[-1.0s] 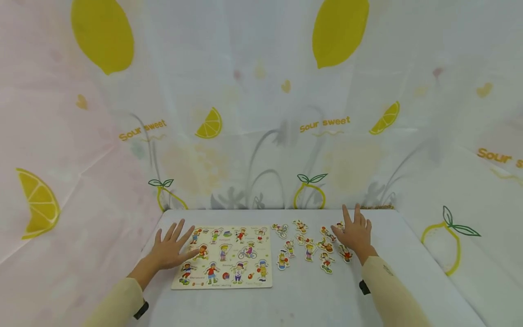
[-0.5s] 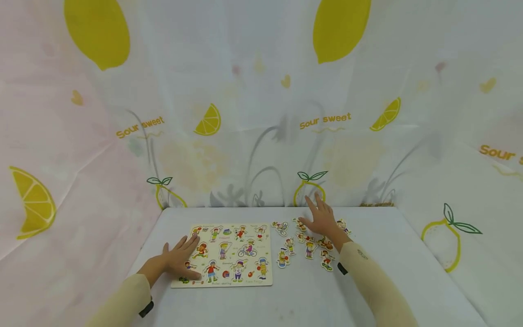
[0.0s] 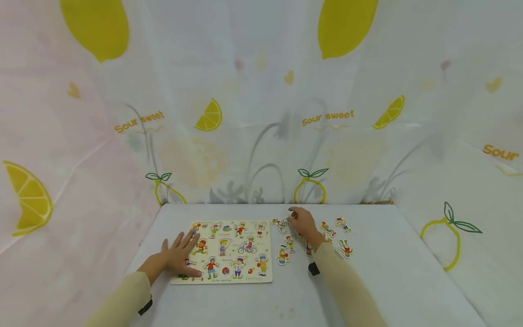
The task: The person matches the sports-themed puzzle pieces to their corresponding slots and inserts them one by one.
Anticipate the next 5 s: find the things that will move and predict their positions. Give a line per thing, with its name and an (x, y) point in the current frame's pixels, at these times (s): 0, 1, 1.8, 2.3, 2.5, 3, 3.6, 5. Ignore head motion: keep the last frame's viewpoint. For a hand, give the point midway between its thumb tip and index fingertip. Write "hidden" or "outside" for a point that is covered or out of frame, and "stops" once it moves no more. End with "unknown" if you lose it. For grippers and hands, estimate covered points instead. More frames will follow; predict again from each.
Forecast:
cyclist puzzle piece: (280, 224) (280, 223) (278, 223) (265, 226) (262, 229) (251, 237) (247, 239) (245, 240)
right hand: (284, 215) (274, 225) (274, 224) (261, 226) (256, 229) (247, 236) (244, 238) (242, 239)

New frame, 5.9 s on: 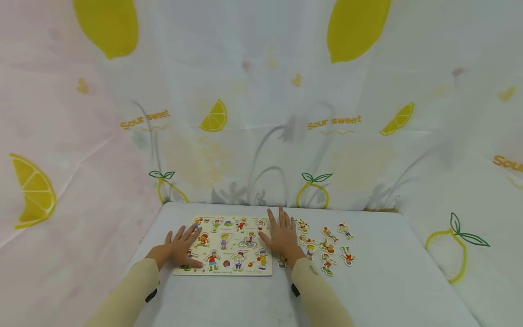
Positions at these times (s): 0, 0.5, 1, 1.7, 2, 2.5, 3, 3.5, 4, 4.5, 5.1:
red-shirted athlete puzzle piece: (302, 225) (302, 225) (302, 225) (302, 225) (300, 224) (299, 222) (295, 218) (288, 224) (286, 226) (285, 224) (268, 221)
right hand: (259, 222) (268, 218) (289, 217) (297, 219) (296, 226) (296, 225) (291, 220) (284, 224) (283, 226) (281, 222) (266, 219)

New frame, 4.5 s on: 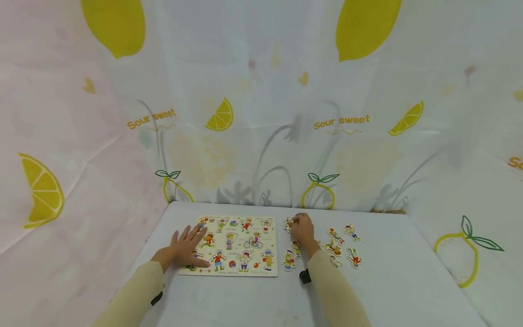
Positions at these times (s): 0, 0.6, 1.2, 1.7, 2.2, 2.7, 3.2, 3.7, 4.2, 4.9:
red-shirted athlete puzzle piece: (290, 224) (273, 222) (260, 224) (256, 225) (247, 225) stops
right hand: (286, 223) (271, 220) (256, 221) (250, 224) (241, 226) (240, 226) (241, 227) (257, 212) (291, 209) (323, 218)

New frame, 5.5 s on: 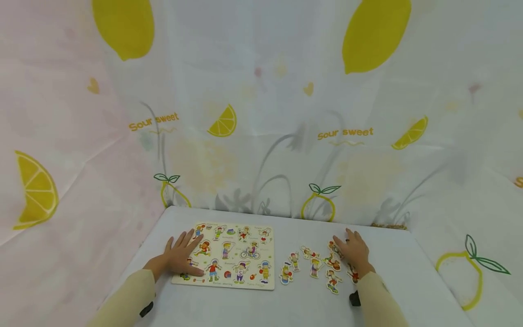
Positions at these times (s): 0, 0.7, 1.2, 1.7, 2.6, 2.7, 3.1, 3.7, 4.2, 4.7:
athlete in blue shorts puzzle piece: hidden (353, 242) (354, 242) (353, 242) (351, 240) (346, 235) (315, 229) (285, 233) (261, 249) (248, 265)
right hand: (337, 234) (343, 245) (348, 246) (348, 245) (349, 243) (344, 238) (312, 228) (279, 233) (257, 249) (240, 268)

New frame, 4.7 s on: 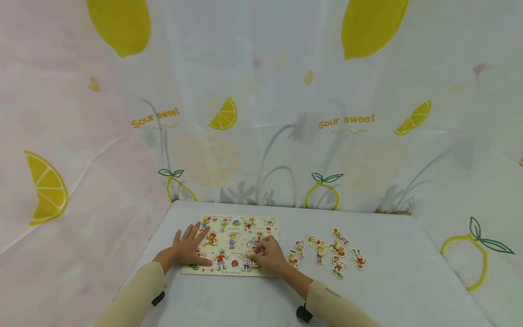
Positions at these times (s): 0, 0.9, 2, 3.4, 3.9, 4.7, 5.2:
ball player puzzle piece: (340, 236) (340, 236) (340, 236) hidden (340, 236) (341, 232) (339, 225)
right hand: (247, 257) (240, 264) (240, 249) (312, 232) (334, 238) (338, 236) (334, 228)

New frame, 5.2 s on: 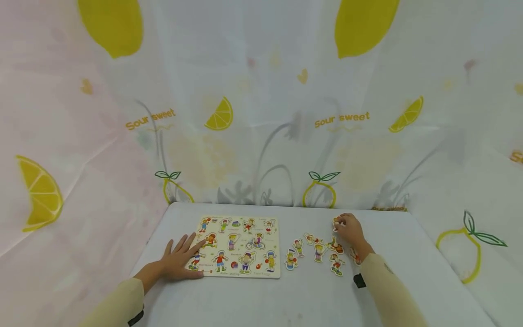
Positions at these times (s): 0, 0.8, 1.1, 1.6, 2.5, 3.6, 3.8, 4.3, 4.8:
ball player puzzle piece: (337, 223) (274, 210) (250, 211) (213, 221) (206, 224) stops
right hand: (332, 226) (269, 210) (243, 213) (206, 224) (199, 227) (268, 206) (285, 205) (314, 209) (319, 225)

